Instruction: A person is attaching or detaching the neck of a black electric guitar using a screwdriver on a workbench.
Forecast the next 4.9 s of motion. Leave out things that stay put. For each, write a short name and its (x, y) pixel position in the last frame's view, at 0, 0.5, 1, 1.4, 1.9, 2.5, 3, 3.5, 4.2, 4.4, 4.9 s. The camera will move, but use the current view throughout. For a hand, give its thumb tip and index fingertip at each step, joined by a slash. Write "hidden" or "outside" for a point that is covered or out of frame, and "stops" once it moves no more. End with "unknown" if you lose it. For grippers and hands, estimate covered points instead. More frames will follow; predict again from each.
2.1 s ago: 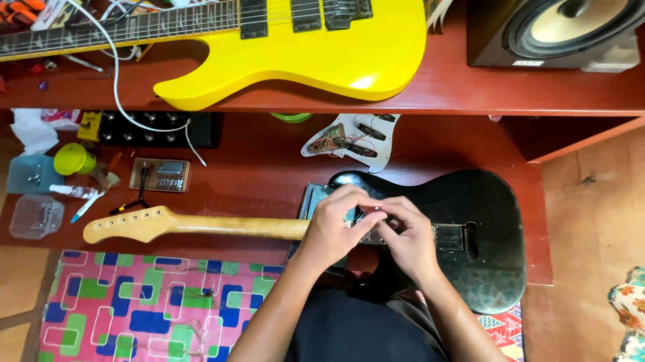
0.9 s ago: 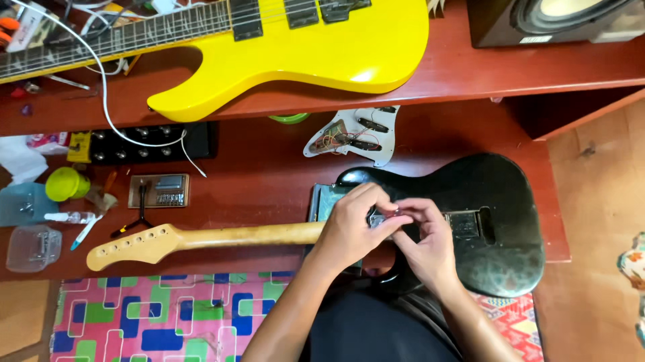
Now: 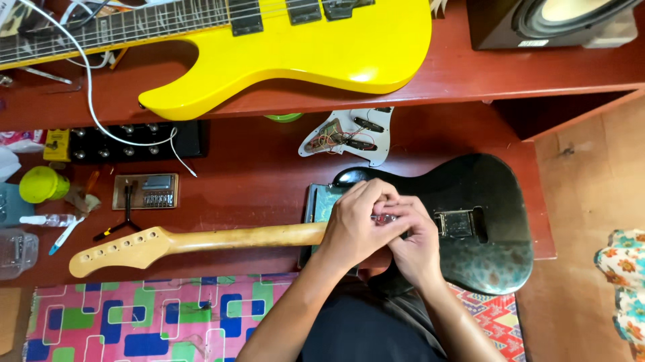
red-handled screwdriver: (386, 217) (394, 211) (392, 211) (396, 208) (401, 206) (405, 209) (406, 204) (402, 214) stops
left hand: (409, 216)/(396, 202) (411, 212)/(414, 202) (415, 209)/(401, 205) (416, 210)/(402, 203) (424, 213)/(424, 197) (427, 212)/(413, 201) (423, 208)/(426, 192) (419, 216)/(412, 207) (235, 228)/(227, 231) (235, 226)/(227, 231) (223, 240)/(206, 225)
right hand: (376, 222)/(381, 211) (395, 215)/(407, 188) (386, 219)/(391, 208) (386, 223)/(390, 208) (391, 215)/(395, 198) (399, 222)/(400, 205) (405, 207)/(408, 186) (391, 218)/(401, 211) (400, 214)/(402, 203) stops

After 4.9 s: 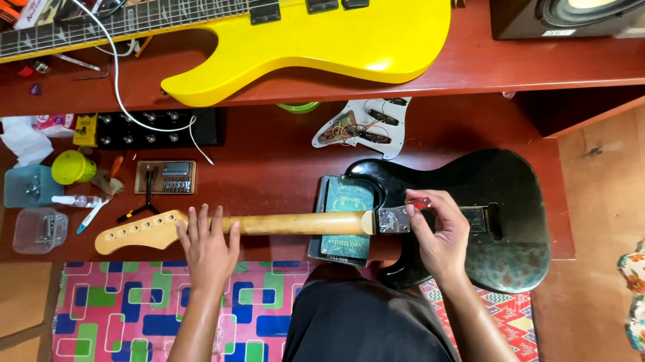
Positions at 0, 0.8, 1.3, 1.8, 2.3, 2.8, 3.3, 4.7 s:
red-handled screwdriver: (415, 204) (414, 202) (417, 202) (423, 193) (413, 193) (408, 193) (399, 204) (413, 186)
left hand: (235, 224)/(220, 209) (257, 216)/(228, 207) (433, 206)/(427, 196) (450, 195)/(438, 175) (440, 193)/(433, 182) (423, 197)/(426, 182) (411, 211)/(404, 200) (395, 206)/(387, 208)
right hand: (409, 205)/(410, 192) (407, 201)/(410, 185) (412, 208)/(410, 194) (418, 204)/(415, 189) (408, 198)/(413, 196) (403, 201)/(406, 190) (397, 212)/(397, 202) (415, 188)/(415, 154)

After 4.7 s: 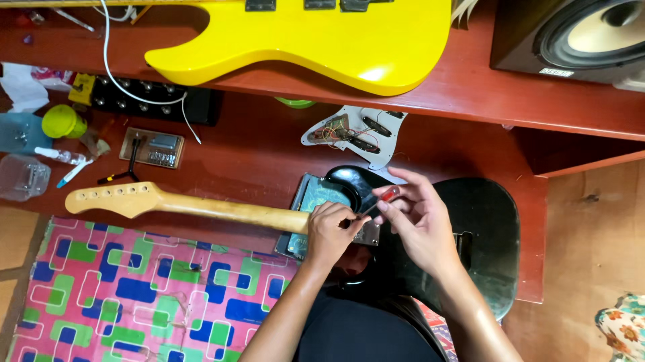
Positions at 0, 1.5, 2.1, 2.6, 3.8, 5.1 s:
red-handled screwdriver: (379, 202) (402, 252) (253, 261) (291, 233) (283, 182) (378, 256)
long metal neck screw: (355, 220) (352, 236) (230, 247) (288, 220) (248, 180) (248, 180)
left hand: (366, 219)/(357, 219) (350, 243)/(360, 239) (217, 244)/(240, 247) (191, 268)/(206, 264) (204, 215)/(194, 227) (253, 202)/(241, 185)
right hand: (381, 205)/(388, 171) (419, 218)/(419, 207) (233, 256)/(236, 265) (279, 229)/(294, 239) (273, 181)/(273, 188) (378, 243)/(376, 253)

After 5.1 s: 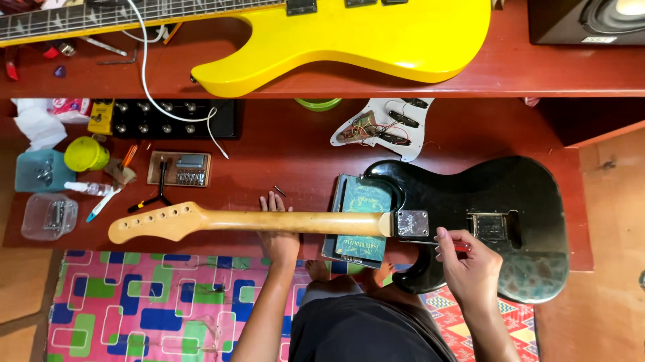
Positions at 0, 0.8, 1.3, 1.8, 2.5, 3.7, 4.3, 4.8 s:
red-handled screwdriver: (441, 244) (435, 244) (437, 244) (454, 240) (438, 240) (433, 226) stops
left hand: (290, 211)/(276, 194) (289, 215)/(276, 195) (289, 216)/(277, 195) (306, 260)/(301, 263) (397, 237)/(400, 233) (459, 232)/(461, 213) (455, 226)/(436, 222) (462, 226)/(442, 223)
right hand: (440, 231)/(438, 242) (433, 231)/(432, 238) (433, 232)/(432, 239) (460, 230)/(450, 235) (434, 230)/(432, 237) (428, 231)/(430, 211) (424, 236)/(427, 219) (418, 231)/(419, 221)

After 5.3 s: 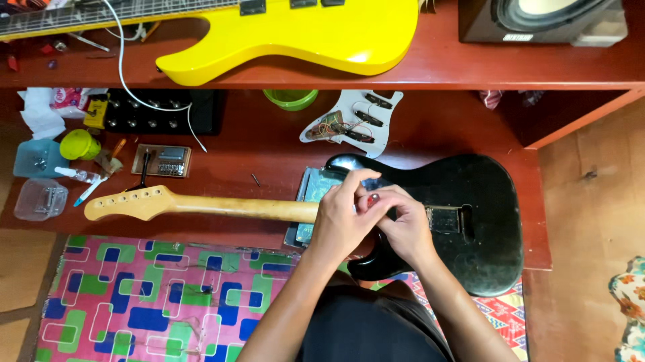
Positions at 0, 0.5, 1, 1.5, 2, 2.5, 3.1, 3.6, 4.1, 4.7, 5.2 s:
red-handled screwdriver: (371, 200) (366, 201) (368, 194) (362, 198) (367, 197) (367, 185) (376, 192) (375, 197) (366, 201) (366, 198) (367, 187)
left hand: (386, 202)/(378, 181) (375, 200)/(380, 194) (380, 201)/(378, 190) (377, 198)/(362, 190) (381, 195)/(373, 175) (370, 182)/(375, 177) (387, 185)/(373, 176) (384, 194)/(382, 175) (381, 200)/(378, 171) (377, 191)/(387, 182) (375, 188)/(367, 177)
right hand: (365, 210)/(365, 198) (368, 210)/(373, 186) (371, 210)/(372, 196) (359, 212)/(360, 197) (364, 208)/(366, 194) (368, 199)/(380, 180) (365, 211)/(379, 196) (363, 207)/(366, 205) (360, 210)/(360, 198) (363, 207)/(373, 195) (362, 209)/(375, 179)

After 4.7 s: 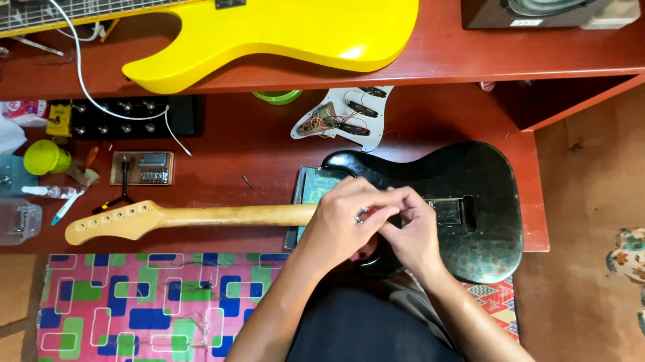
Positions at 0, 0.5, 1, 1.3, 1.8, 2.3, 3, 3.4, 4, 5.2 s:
red-handled screwdriver: (375, 211) (375, 198) (378, 199) (377, 203) (377, 203) (380, 200) (386, 200) (388, 201) (389, 204) (410, 174)
long metal neck screw: hidden hidden hidden hidden hidden hidden hidden (362, 218) (361, 218) (244, 183)
left hand: (389, 208)/(401, 199) (385, 202)/(376, 192) (393, 201)/(380, 193) (385, 211)/(374, 199) (392, 205)/(373, 199) (403, 213)/(397, 191) (407, 202)/(382, 198) (358, 227)/(366, 212) (366, 221)/(365, 218) (240, 177)/(240, 179)
right hand: (370, 216)/(380, 203) (369, 219)/(381, 186) (370, 212)/(375, 185) (367, 218)/(371, 206) (370, 210)/(370, 197) (375, 209)/(382, 197) (372, 217)/(380, 194) (388, 205)/(396, 173) (387, 202)/(390, 190) (433, 158)/(423, 163)

